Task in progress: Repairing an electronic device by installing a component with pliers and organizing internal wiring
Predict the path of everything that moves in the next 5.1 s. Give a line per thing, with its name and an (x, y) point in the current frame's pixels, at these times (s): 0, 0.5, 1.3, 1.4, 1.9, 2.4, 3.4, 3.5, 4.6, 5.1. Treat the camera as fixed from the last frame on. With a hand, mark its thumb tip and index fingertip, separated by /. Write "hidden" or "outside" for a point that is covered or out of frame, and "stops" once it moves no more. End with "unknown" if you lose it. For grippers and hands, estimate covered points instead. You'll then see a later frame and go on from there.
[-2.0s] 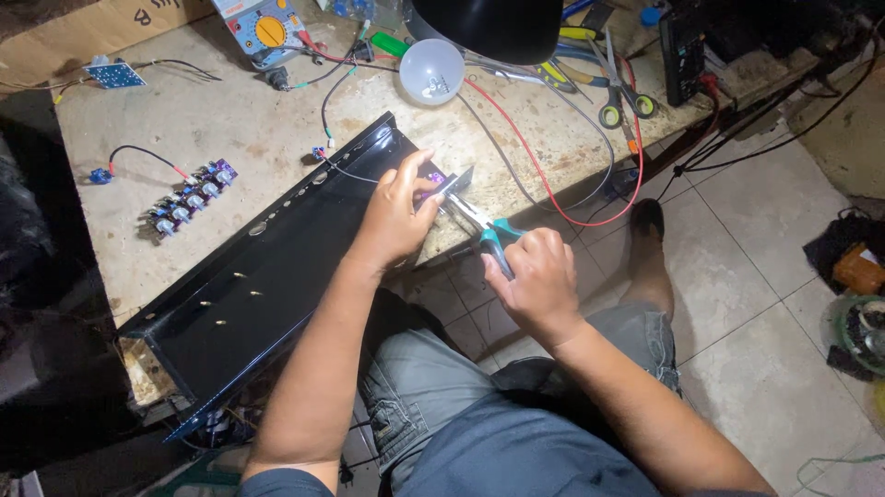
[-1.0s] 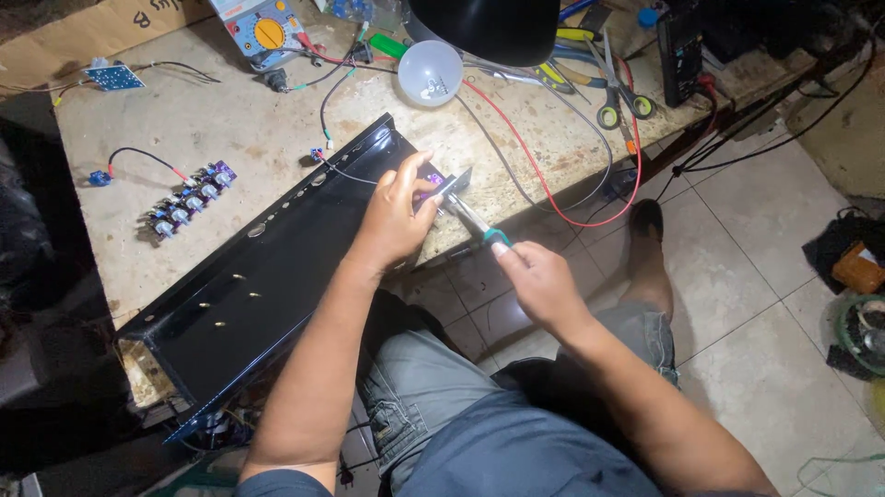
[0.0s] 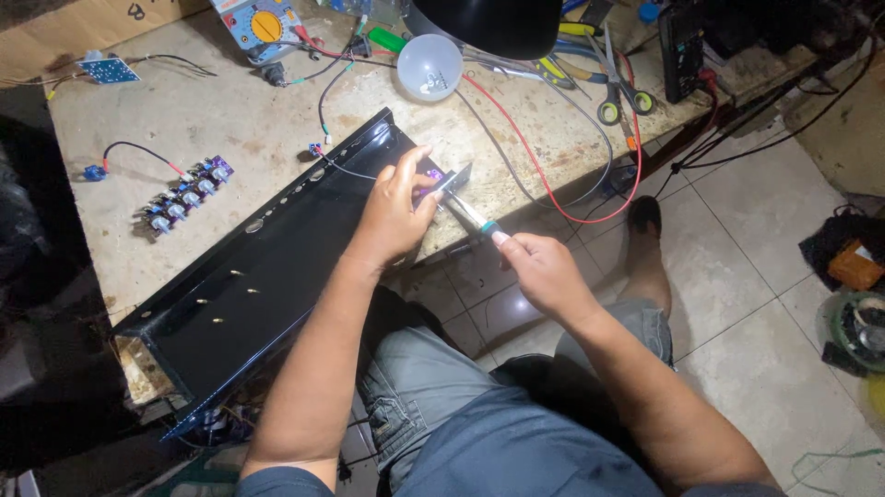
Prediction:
teal-handled long-nose pliers: (487, 228) (488, 228) (489, 230) (490, 240) (480, 242) (478, 240) (485, 244) (489, 246) (463, 243) (463, 243)
left hand: (436, 196)/(430, 147) (437, 197)/(431, 148) (437, 198)/(430, 150) (433, 200)/(425, 155) (420, 221)/(422, 165) (419, 221)/(422, 165) (415, 224)/(417, 166) (412, 229)/(413, 174) (406, 216)/(400, 165) (408, 215)/(402, 164)
right hand: (501, 240)/(500, 267) (499, 242)/(512, 270) (502, 243)/(502, 271) (495, 259)/(509, 280) (471, 273)/(499, 280) (470, 271)/(495, 275) (483, 268)/(504, 284) (483, 273)/(505, 288) (454, 272)/(477, 276) (455, 273)/(477, 275)

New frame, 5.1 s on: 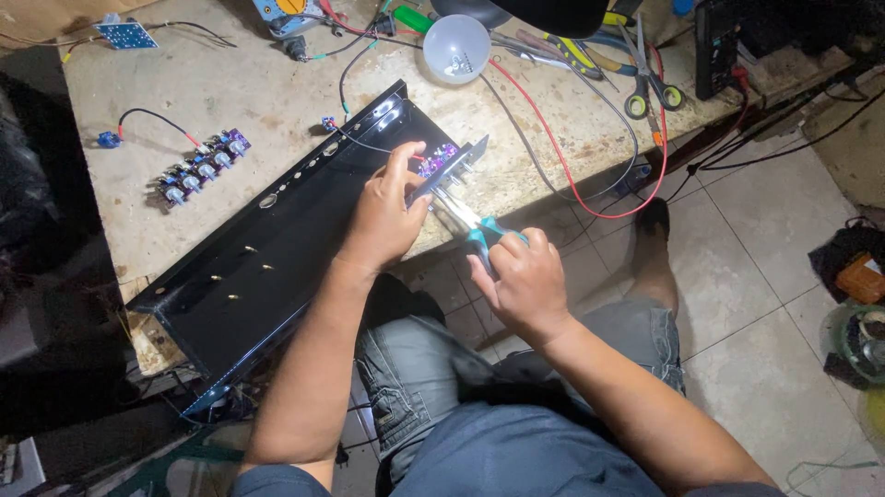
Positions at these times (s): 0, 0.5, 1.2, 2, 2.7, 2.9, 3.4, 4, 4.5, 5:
left hand: (428, 199)/(426, 146) (426, 199)/(426, 148) (425, 202)/(420, 144) (409, 217)/(406, 161) stops
right hand: (473, 261)/(495, 264) (498, 235)/(500, 269) (496, 238)/(495, 270) (462, 273)/(488, 279) (462, 275)/(487, 281) (481, 253)/(493, 283) (476, 258)/(489, 276) (466, 267)/(492, 273) (465, 271)/(488, 280) (488, 241)/(491, 273)

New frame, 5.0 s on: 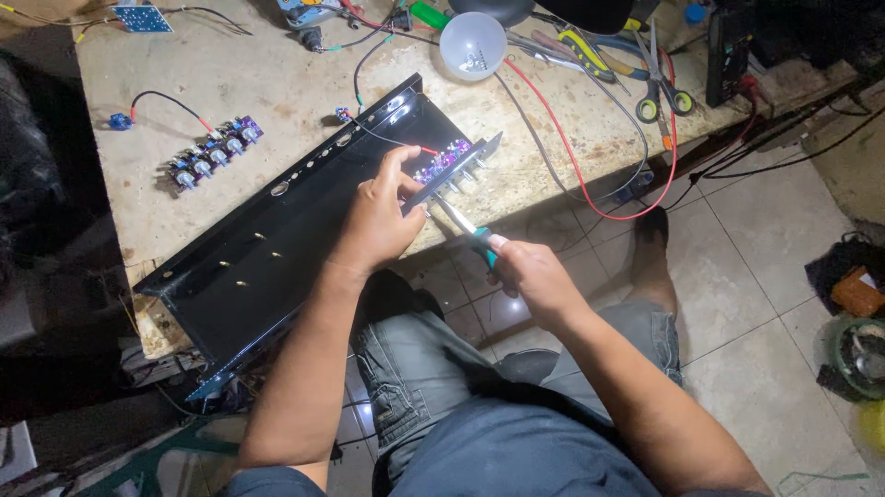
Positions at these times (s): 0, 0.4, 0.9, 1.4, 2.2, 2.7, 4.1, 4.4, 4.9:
teal-handled long-nose pliers: (480, 239) (481, 239) (477, 249) (469, 251) stops
left hand: (420, 210)/(417, 152) (421, 212)/(417, 153) (405, 224)/(408, 167) stops
right hand: (496, 238)/(499, 269) (492, 235)/(497, 272) (468, 281)/(492, 287) (458, 282)/(482, 288) (473, 266)/(485, 294) (475, 261)/(481, 292) (459, 282)/(478, 296) stops

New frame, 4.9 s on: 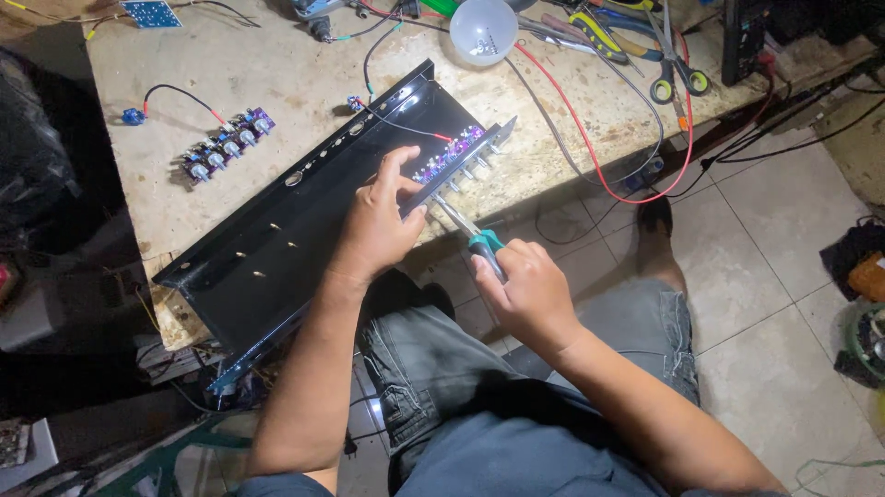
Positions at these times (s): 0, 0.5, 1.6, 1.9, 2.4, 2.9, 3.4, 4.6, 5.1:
teal-handled long-nose pliers: (481, 240) (475, 246) (487, 236) (486, 235) (486, 235) (501, 226) stops
left hand: (420, 211)/(419, 151) (420, 212)/(420, 152) (420, 213)/(418, 151) (420, 213)/(418, 150) (420, 212)/(418, 150) (429, 206)/(433, 143) (438, 198)/(440, 138) stops
right hand: (477, 265)/(501, 282) (485, 260)/(498, 291) (505, 229)/(500, 267) (496, 228)/(495, 272) (501, 224)/(505, 266) (508, 242)/(520, 270) (516, 216)/(507, 242) (513, 216)/(508, 245) (512, 211)/(518, 244)

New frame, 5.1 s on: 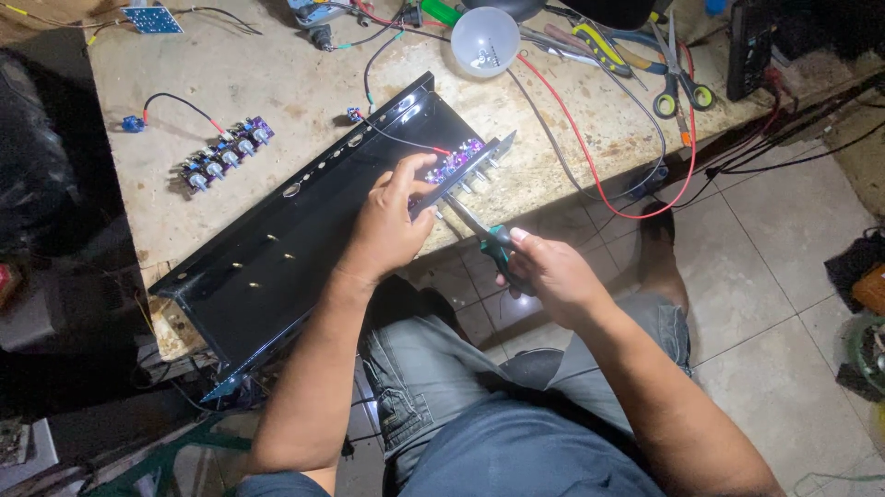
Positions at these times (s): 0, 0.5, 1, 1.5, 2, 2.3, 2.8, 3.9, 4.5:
teal-handled long-nose pliers: (492, 239) (509, 232) (507, 231) (510, 227) (510, 227) (520, 225) (520, 216) (523, 216) (536, 211)
left hand: (433, 213)/(438, 158) (448, 202)/(455, 149) (445, 201)/(452, 147) (446, 200)/(453, 146) (447, 201)/(453, 147) (446, 202)/(454, 146) (460, 190)/(467, 137) (460, 191)/(464, 133) (471, 183)/(480, 133)
right hand: (507, 228)/(513, 262) (519, 231)/(510, 258) (522, 221)/(517, 249) (521, 219)/(517, 250) (520, 210)/(524, 245) (534, 225)/(529, 254) (529, 230)/(530, 258) (528, 233)/(537, 259) (525, 235)/(546, 253)

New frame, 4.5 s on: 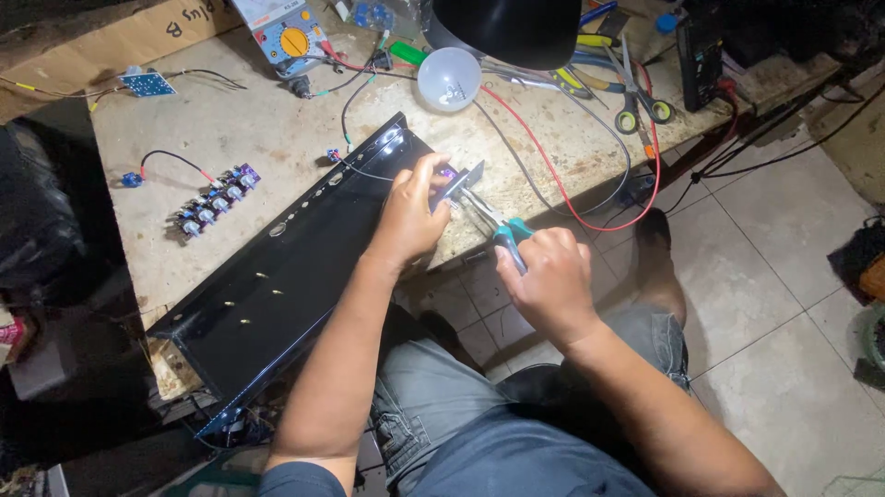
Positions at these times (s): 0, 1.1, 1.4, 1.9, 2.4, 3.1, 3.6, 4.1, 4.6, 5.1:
teal-handled long-nose pliers: (505, 231) (505, 221) (526, 224) (551, 154) stops
black metal chassis with purple circuit board: (303, 271) (303, 269) (299, 273) (304, 284) (321, 264) (335, 273) (407, 268) (411, 246) (364, 237) (322, 223)
left hand: (446, 208)/(449, 161) (447, 206)/(445, 155) (446, 208)/(440, 157) (230, 409)/(196, 406) (234, 418)/(215, 445) (206, 392)/(219, 393) (236, 288)/(249, 288) (256, 215)/(258, 222) (245, 226)/(232, 223) (384, 249)/(379, 236)
right hand: (499, 254)/(522, 269) (520, 219)/(519, 254) (536, 239)/(538, 258) (545, 181)/(569, 173) (508, 193)/(508, 157) (521, 235)/(504, 208) (579, 335)/(578, 327) (551, 372)/(549, 360) (468, 387)/(469, 376) (419, 388)/(417, 371)

